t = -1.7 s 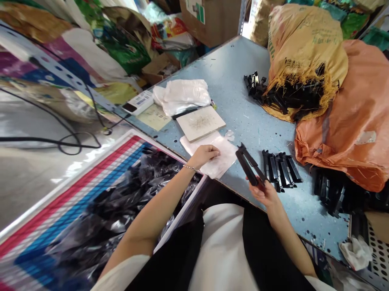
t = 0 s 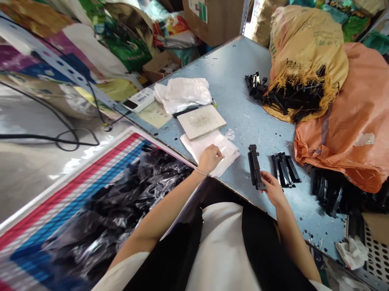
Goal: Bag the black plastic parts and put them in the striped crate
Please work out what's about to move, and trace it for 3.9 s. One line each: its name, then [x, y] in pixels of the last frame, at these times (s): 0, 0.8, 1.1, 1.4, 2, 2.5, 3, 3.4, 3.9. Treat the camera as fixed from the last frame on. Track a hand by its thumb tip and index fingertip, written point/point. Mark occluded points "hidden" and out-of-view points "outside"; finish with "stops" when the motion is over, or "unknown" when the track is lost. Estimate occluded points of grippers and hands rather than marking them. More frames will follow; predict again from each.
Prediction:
pair of black plastic parts: [255, 167] [230, 160] [234, 159] [159, 175] hidden hidden hidden hidden hidden
pair of black plastic parts: [280, 170] [280, 170] [280, 170] [280, 170] [263, 170] [247, 164] [239, 159] [238, 163] hidden
clear plastic bag: [221, 154] [222, 154] [234, 153] [157, 171] hidden hidden hidden hidden hidden
clear plastic bag: hidden hidden hidden hidden hidden [219, 153] [225, 151] [235, 155] hidden
left hand: [223, 156]/[221, 158] [212, 154]/[220, 141] [235, 184]/[248, 171] [178, 197]/[181, 195] [205, 166]/[206, 163] [216, 148]/[217, 148] [223, 171]/[234, 160] [231, 187]/[245, 180] unknown
right hand: [258, 178]/[257, 174] [232, 168]/[225, 168] [235, 173]/[236, 173] [261, 180]/[259, 172] [266, 179]/[265, 178] [248, 176]/[243, 176] [241, 171]/[235, 169] [237, 177]/[237, 177] [286, 174]/[286, 168]

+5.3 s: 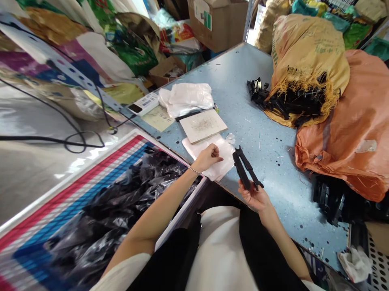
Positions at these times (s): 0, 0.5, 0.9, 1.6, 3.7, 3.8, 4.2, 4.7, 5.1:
yellow woven sack: [309, 66] [309, 66] [309, 66] [309, 66] [321, 54] [321, 53] [315, 59] [307, 65] [306, 64]
pair of black plastic parts: [246, 169] [233, 170] [232, 157] hidden hidden hidden hidden hidden hidden
clear plastic bag: [220, 158] [224, 155] [233, 153] hidden hidden hidden hidden hidden hidden
left hand: [223, 158]/[218, 153] [214, 156]/[224, 147] [236, 188]/[247, 178] unknown
right hand: [247, 182]/[244, 181] [238, 182]/[233, 182] [237, 175]/[236, 174] [240, 184]/[239, 179] [326, 101]/[323, 104] [326, 101]/[323, 104] [311, 118]/[309, 119] [307, 128]/[305, 128] [307, 130]/[309, 121]

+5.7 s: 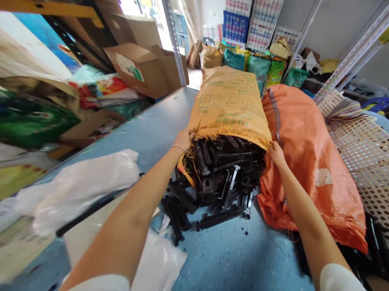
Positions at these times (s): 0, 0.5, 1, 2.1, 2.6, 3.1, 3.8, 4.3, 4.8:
yellow woven sack: [230, 113] [228, 121] stops
left hand: [194, 132]/[193, 134] [184, 211]/[184, 195] [214, 289]/[211, 255] outside/[221, 284] [224, 261]/[221, 232] outside/[233, 280] [214, 280]/[208, 255] [223, 261]/[224, 239] unknown
right hand: [268, 146]/[267, 143] [239, 216]/[232, 210] outside/[218, 290] outside [235, 220]/[231, 221] [232, 261]/[236, 251] [229, 258]/[231, 261] [248, 246]/[245, 226] [236, 265]/[229, 270]

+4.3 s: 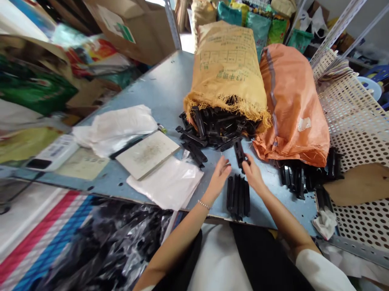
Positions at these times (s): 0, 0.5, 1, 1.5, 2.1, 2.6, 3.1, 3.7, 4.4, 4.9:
pair of black plastic parts: [241, 155] [226, 178] [216, 183] [222, 195] stops
pair of black plastic parts: hidden hidden hidden [236, 153] [215, 178] [212, 191] [207, 196] stops
pair of black plastic parts: hidden hidden hidden hidden hidden [230, 143] [221, 168] [213, 180] [206, 215] [216, 185]
right hand: [244, 162]/[242, 156] [236, 160]/[232, 171] [227, 170]/[228, 175] [236, 164]/[242, 151] [224, 179]/[224, 182] [227, 154]/[223, 153] [224, 165]/[227, 164] [214, 201]/[219, 198] [231, 195]/[221, 187] [220, 194]/[217, 196]

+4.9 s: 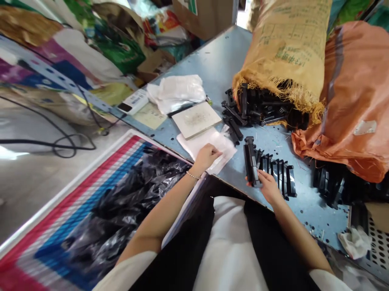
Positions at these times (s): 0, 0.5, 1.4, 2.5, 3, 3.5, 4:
pair of black plastic parts: [267, 167] [267, 167] [267, 167] [267, 167] [267, 167] [267, 167] [252, 176]
pair of black plastic parts: [258, 160] [258, 160] [258, 160] [232, 157] [227, 160] [211, 156] hidden
pair of black plastic parts: [251, 162] [233, 163] [222, 152] hidden hidden hidden hidden
left hand: [221, 153]/[218, 157] [217, 150]/[211, 147] [226, 184]/[238, 174] [210, 147]/[213, 146] [206, 145]/[215, 141] [218, 183]/[224, 172] [199, 161]/[202, 160]
right hand: [255, 171]/[249, 173] [239, 176]/[231, 176] [226, 169]/[227, 177] [239, 169]/[239, 173] [233, 171]/[233, 172] [233, 178]/[228, 174] [260, 166]/[254, 163]

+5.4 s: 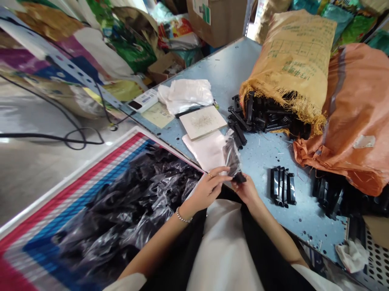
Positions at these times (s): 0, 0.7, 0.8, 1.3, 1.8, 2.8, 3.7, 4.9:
pair of black plastic parts: [289, 188] [289, 188] [289, 188] [289, 188] [289, 188] [289, 188] [286, 184] [234, 158]
pair of black plastic parts: [278, 185] [276, 186] [266, 184] [242, 161] [240, 163] [227, 153] hidden hidden
clear plastic bag: hidden hidden hidden [219, 156] [219, 155] [226, 150] hidden hidden
left hand: [220, 183]/[234, 178] [188, 161]/[190, 157] [211, 160]/[213, 158] [218, 153]/[217, 152] [217, 153]/[217, 151] [224, 174]/[238, 159] [197, 178]/[199, 179] [214, 156]/[221, 143]
right hand: [234, 174]/[233, 176] [277, 173]/[268, 171] [272, 173]/[265, 172] [245, 175]/[243, 179] [241, 174]/[239, 176] [231, 164]/[230, 168] [273, 181]/[272, 177] [236, 168]/[230, 168]

